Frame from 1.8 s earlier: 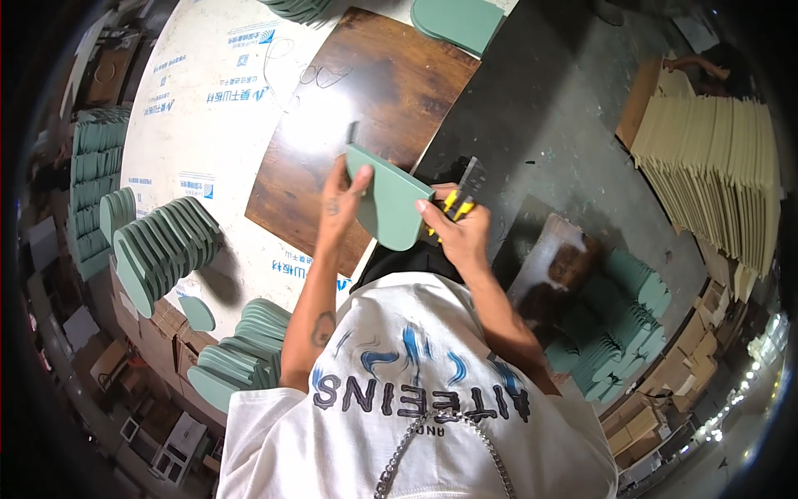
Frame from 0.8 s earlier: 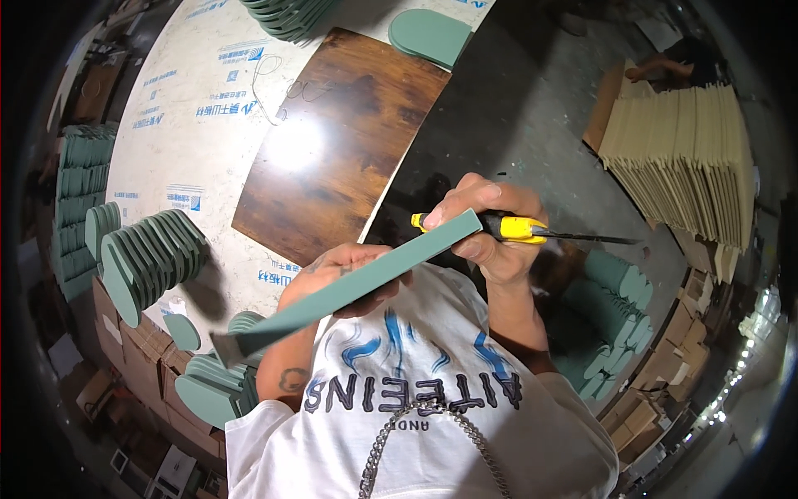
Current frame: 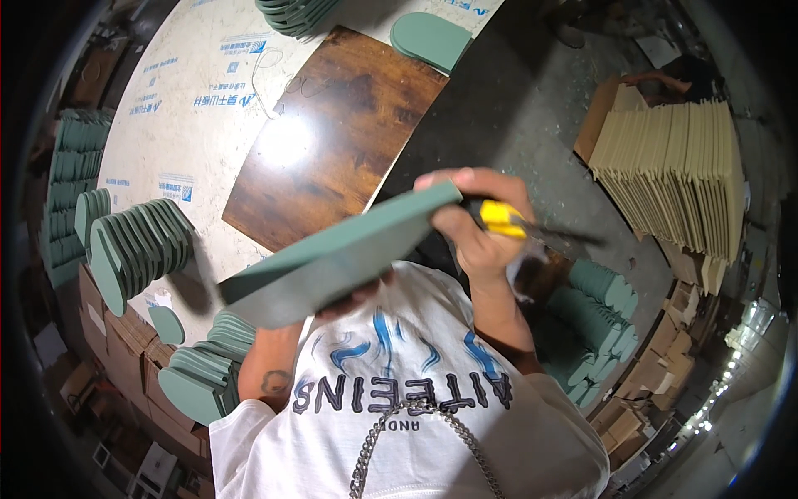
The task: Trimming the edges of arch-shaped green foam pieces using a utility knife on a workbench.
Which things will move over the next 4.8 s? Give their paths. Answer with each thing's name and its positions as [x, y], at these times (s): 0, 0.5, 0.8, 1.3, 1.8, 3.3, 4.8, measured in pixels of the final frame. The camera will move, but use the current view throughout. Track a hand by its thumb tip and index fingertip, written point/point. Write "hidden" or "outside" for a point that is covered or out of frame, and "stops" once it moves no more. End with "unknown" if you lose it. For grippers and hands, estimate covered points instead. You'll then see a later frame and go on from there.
yellow utility knife: [505, 220] [457, 240] [419, 223] [411, 233] [413, 238] [466, 84] [425, 229]
green arch-shaped foam piece: [337, 259] [348, 188] [345, 182] [338, 179] [331, 176] [442, 11] [433, 42]
green arch-shaped foam piece: hidden hidden hidden hidden hidden outside [356, 195]
left hand: [365, 244]/[380, 269] [316, 181]/[307, 182] [364, 180]/[341, 158] unknown
right hand: [426, 209]/[458, 177] [453, 221]/[454, 219] [415, 224]/[419, 217] [400, 224]/[411, 233] [403, 233]/[413, 233] [456, 72]/[463, 65] [415, 225]/[421, 218]

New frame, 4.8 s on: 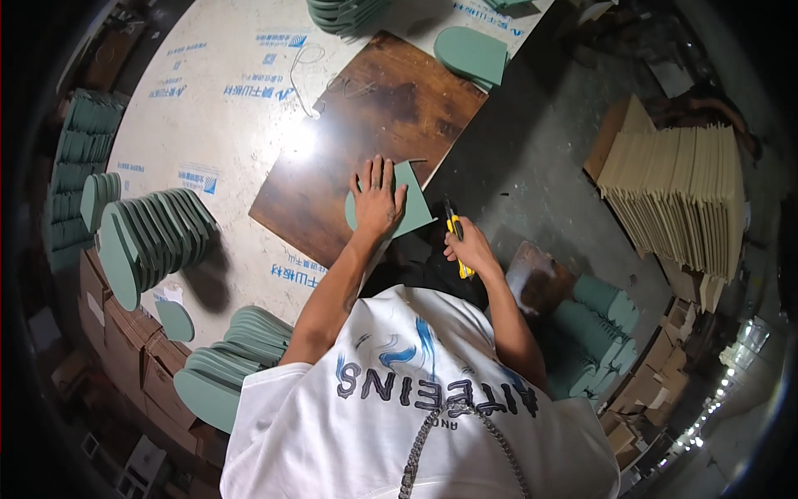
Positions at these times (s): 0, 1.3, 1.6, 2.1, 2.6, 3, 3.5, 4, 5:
yellow utility knife: [456, 237] [431, 233] [429, 240] [432, 237] [489, 215] [544, 226] [580, 245] [449, 246] [444, 234]
green arch-shaped foam piece: [389, 200] [387, 201] [386, 203] [392, 200] [401, 210] [416, 272] [436, 314] [398, 213] [381, 198]
left hand: [402, 186]/[388, 162] [397, 184]/[383, 164] [395, 185]/[380, 166] [400, 183]/[387, 163] [338, 164]/[383, 172] [419, 227]/[436, 240] [420, 243]/[428, 243] [370, 193]/[374, 201] [400, 184]/[379, 164]
right hand: [448, 232]/[453, 226] [430, 241]/[439, 237] [429, 249]/[435, 246] [430, 216]/[424, 226] [460, 219]/[458, 204] [505, 236]/[493, 211] [540, 262]/[525, 239] [456, 180]/[443, 201] [438, 231]/[446, 234]

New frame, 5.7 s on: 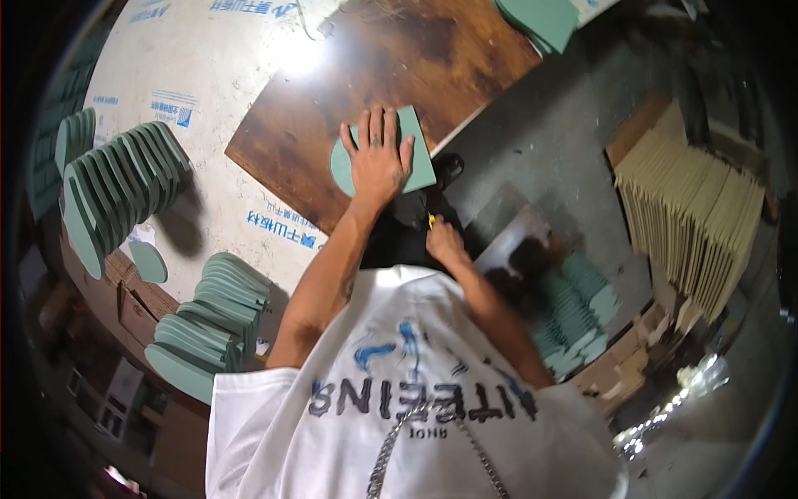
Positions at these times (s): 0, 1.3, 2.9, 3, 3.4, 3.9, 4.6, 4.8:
yellow utility knife: [431, 220] [547, 58] [530, 82] [495, 108] [460, 150] [473, 220] [447, 215] [446, 215]
green arch-shaped foam piece: [384, 152] [525, 0] stops
green arch-shaped foam piece: hidden hidden [318, 10] [377, 68] [379, 140] [384, 144] [386, 151] [386, 152]
left hand: [411, 140]/[392, 113] outside [236, 23]/[223, 0] [262, 91]/[310, 30] [339, 136]/[343, 126] [388, 134]/[363, 106] [400, 138]/[378, 113] [400, 139]/[379, 113]
right hand: [433, 228]/[439, 223] [540, 41]/[545, 39] [521, 66]/[495, 59] [489, 94]/[462, 85] [439, 150]/[441, 134] [465, 214]/[471, 198] [441, 218]/[451, 212] [439, 216]/[450, 209]

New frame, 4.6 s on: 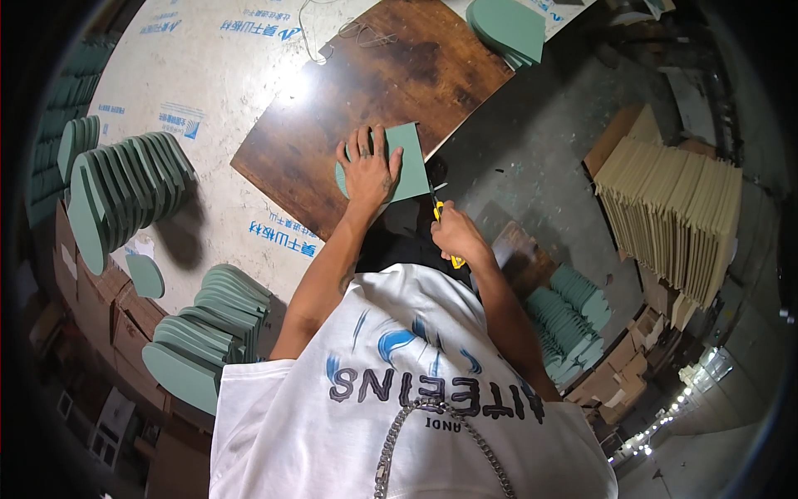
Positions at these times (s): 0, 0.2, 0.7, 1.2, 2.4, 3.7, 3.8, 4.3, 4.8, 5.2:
yellow utility knife: [443, 221] [441, 222] [435, 227] [470, 187] [449, 219] [436, 202] [445, 184] [519, 114] [529, 73] [555, 117]
green arch-shaped foam piece: [385, 163] [385, 164] [388, 162] [404, 182] [394, 164] [403, 164] [409, 155] [473, 80] [512, 16] [518, 23]
left hand: [399, 151]/[379, 128] [399, 152]/[380, 129] [399, 151]/[381, 129] [380, 157]/[376, 151] [406, 157]/[389, 128] [400, 149]/[374, 125] [401, 139]/[372, 121] [366, 15]/[356, 22] outside outside
right hand: [437, 223]/[445, 219] [435, 224]/[444, 217] [425, 218]/[431, 213] [450, 179]/[451, 165] [444, 216]/[447, 227] [439, 174]/[434, 179] [448, 158]/[443, 164] [502, 102]/[501, 105] [528, 56]/[522, 59] [559, 100]/[549, 99]

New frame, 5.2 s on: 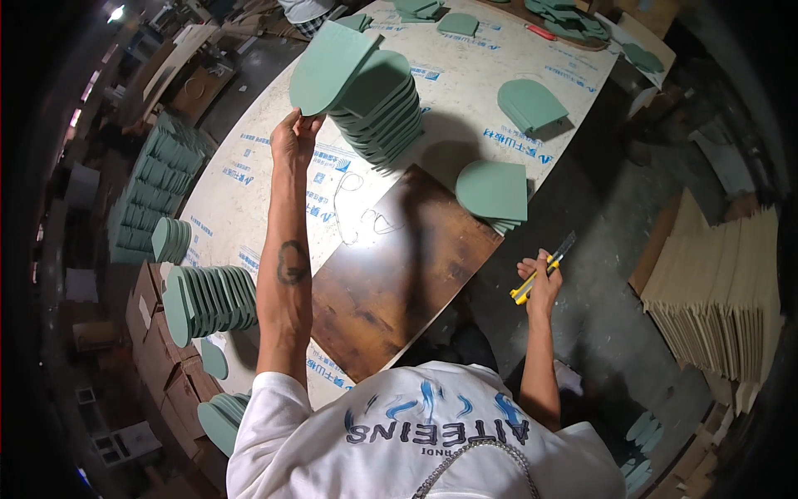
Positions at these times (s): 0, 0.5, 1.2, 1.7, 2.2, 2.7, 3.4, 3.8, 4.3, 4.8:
yellow utility knife: [542, 271] [484, 372] [445, 362] [444, 370] [445, 363] [434, 338] [461, 326] [463, 366] [433, 369] [436, 371]
green arch-shaped foam piece: [330, 66] [411, 290] [407, 314] [406, 320] [403, 316] [407, 298] [392, 298] [395, 322] stops
left hand: [297, 108]/[308, 104] [368, 298]/[370, 296] [420, 312]/[404, 290] [419, 314]/[403, 292] [418, 312]/[403, 289] [410, 293]/[391, 277] [389, 333]/[404, 312] [413, 342]/[405, 315] [408, 315]/[392, 294] [407, 317]/[394, 296]
right hand: [542, 254]/[537, 253] [486, 353]/[484, 352] [437, 361]/[446, 360] [438, 371]/[447, 366] [442, 352]/[439, 357] [440, 317]/[437, 324] [459, 313]/[454, 312] [455, 360]/[460, 354] [426, 366]/[434, 377] [429, 370]/[439, 375]

